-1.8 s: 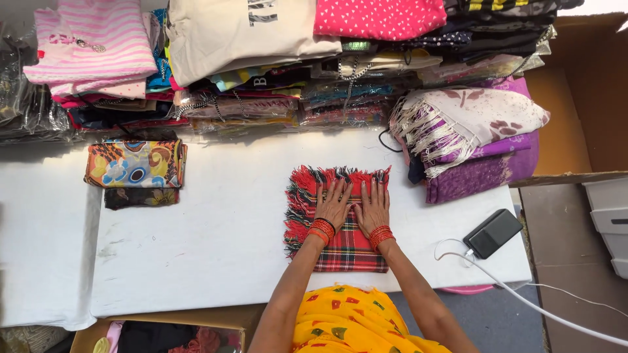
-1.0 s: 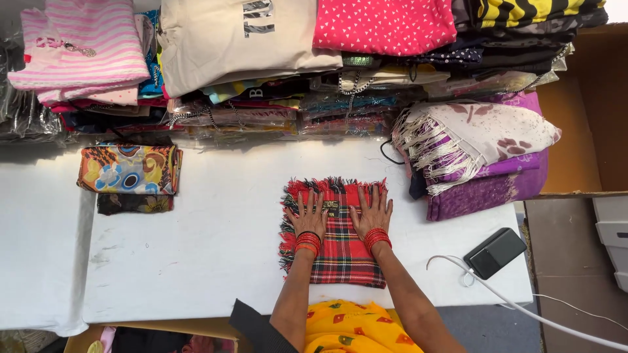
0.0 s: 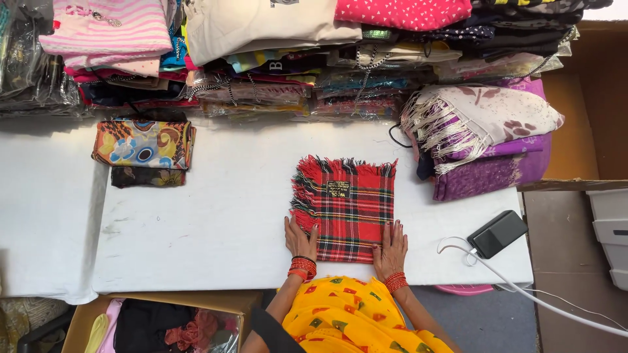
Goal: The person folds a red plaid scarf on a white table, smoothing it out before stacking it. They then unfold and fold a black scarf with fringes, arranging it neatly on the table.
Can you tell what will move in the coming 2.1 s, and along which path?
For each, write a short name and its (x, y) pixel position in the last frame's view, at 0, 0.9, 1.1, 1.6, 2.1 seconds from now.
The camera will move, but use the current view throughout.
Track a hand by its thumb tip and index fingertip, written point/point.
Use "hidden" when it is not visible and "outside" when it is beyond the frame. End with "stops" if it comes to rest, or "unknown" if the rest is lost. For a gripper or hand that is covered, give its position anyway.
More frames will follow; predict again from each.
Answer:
red plaid scarf: (345, 210) (345, 211) (347, 212) (324, 214) (91, 168)
left hand: (317, 225)/(295, 214) (317, 231)/(283, 213) (317, 222)/(282, 203) (303, 222)/(301, 191) (109, 175)/(72, 151)
right hand: (374, 243)/(388, 222) (382, 243)/(389, 245) (386, 243)/(391, 242) (402, 240)/(398, 240) (397, 233)/(398, 234)

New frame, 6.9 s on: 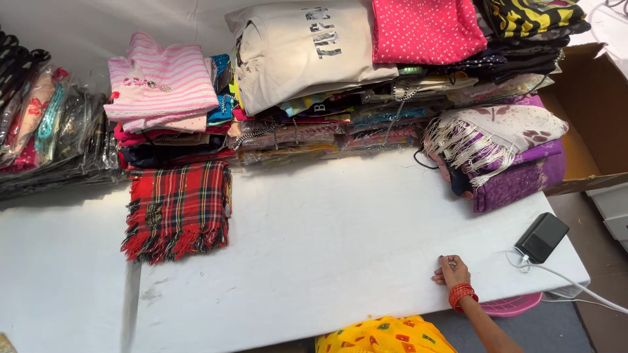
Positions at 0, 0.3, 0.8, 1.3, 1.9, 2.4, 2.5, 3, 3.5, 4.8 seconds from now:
black fringed scarf: hidden hidden hidden hidden (395, 262) (396, 259) (392, 260) (388, 245) (388, 235) (355, 191)
right hand: (442, 258)/(442, 262) (454, 268)/(455, 274) (453, 266)/(455, 272) (437, 262)/(437, 263) (421, 254)/(420, 250) (418, 297)/(420, 269) (417, 296)/(415, 278) (391, 264)/(384, 256) (410, 233)/(396, 224) (395, 198)/(391, 197)

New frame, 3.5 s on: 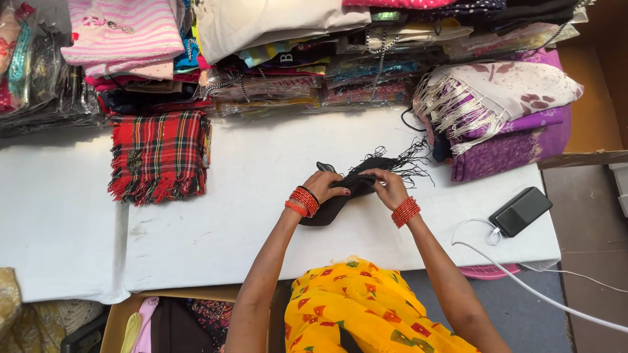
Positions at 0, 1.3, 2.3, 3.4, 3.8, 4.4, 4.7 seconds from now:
black fringed scarf: (351, 184) (312, 137) (337, 179) (337, 176) (339, 175) (339, 167) (316, 152)
left hand: (348, 193)/(341, 185) (284, 95)/(289, 86) (369, 202)/(365, 195) (334, 195)/(341, 198) (294, 187)/(300, 195) (259, 159)/(258, 150) (205, 131)/(210, 119)
right hand: (374, 184)/(362, 174) (369, 148)/(365, 146) (372, 199)/(369, 195) (357, 186)/(356, 184) (377, 178)/(377, 178) (397, 161)/(398, 161) (396, 154)/(396, 149)

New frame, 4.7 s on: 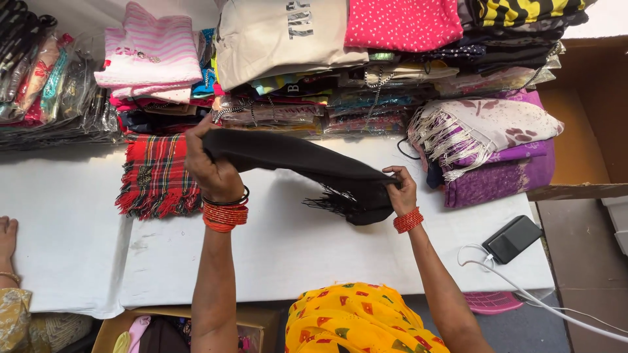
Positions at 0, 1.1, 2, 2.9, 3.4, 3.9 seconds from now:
black fringed scarf: (314, 169) (245, 191) (305, 233) (320, 212) stops
left hand: (217, 137)/(222, 126) (86, 164)/(92, 138) (184, 192)/(189, 188) (241, 176)/(226, 158) (325, 277)/(326, 257) (316, 274)/(309, 262)
right hand: (389, 175)/(388, 170) (408, 197)/(407, 190) (450, 230)/(450, 230) (422, 205)/(440, 204) (374, 214)/(382, 195) (414, 218)/(428, 205)

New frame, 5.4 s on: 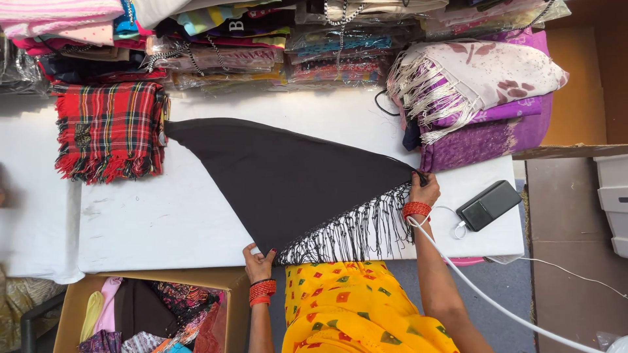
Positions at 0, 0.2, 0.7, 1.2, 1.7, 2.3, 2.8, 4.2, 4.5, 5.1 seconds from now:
left hand: (273, 250)/(252, 245) (275, 250)/(261, 254) (270, 250)/(264, 248) (275, 255)/(273, 257) (277, 241)/(263, 232) (293, 223)/(286, 209) (202, 152)/(202, 133) (185, 145)/(185, 139) (179, 133)/(180, 129) (182, 139)/(188, 124)
right hand: (415, 172)/(420, 172) (413, 175)/(424, 176) (411, 174)/(424, 179) (417, 174)/(426, 176) (369, 191)/(387, 173) (359, 169)/(367, 146) (339, 173)/(341, 150) (262, 149)/(261, 133) (270, 148)/(272, 138) (320, 155)/(333, 139)

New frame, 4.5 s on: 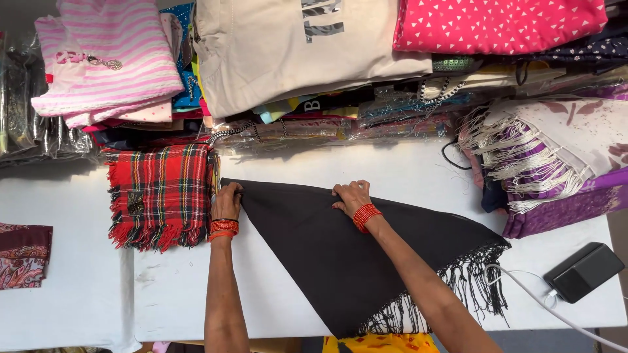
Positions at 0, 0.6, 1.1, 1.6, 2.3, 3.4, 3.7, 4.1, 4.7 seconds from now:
black fringed scarf: (358, 247) (357, 253) (360, 250) (359, 252) (367, 234) (359, 227) (362, 225) (364, 235) (366, 235)
left hand: (236, 194)/(237, 188) (234, 193)/(240, 176) (234, 186)/(234, 185) (232, 191)/(230, 187) (227, 200)/(224, 192) (368, 296)/(362, 283) (370, 296)/(367, 289) (376, 310)/(373, 303) (291, 256)/(287, 251)
right hand: (333, 205)/(335, 193) (391, 214)/(405, 197) (471, 231)/(492, 232) (477, 246)/(493, 245) (492, 202)/(492, 199) (464, 235)/(465, 217) (466, 217)/(472, 195) (472, 202)/(487, 186) (479, 198)/(485, 184)

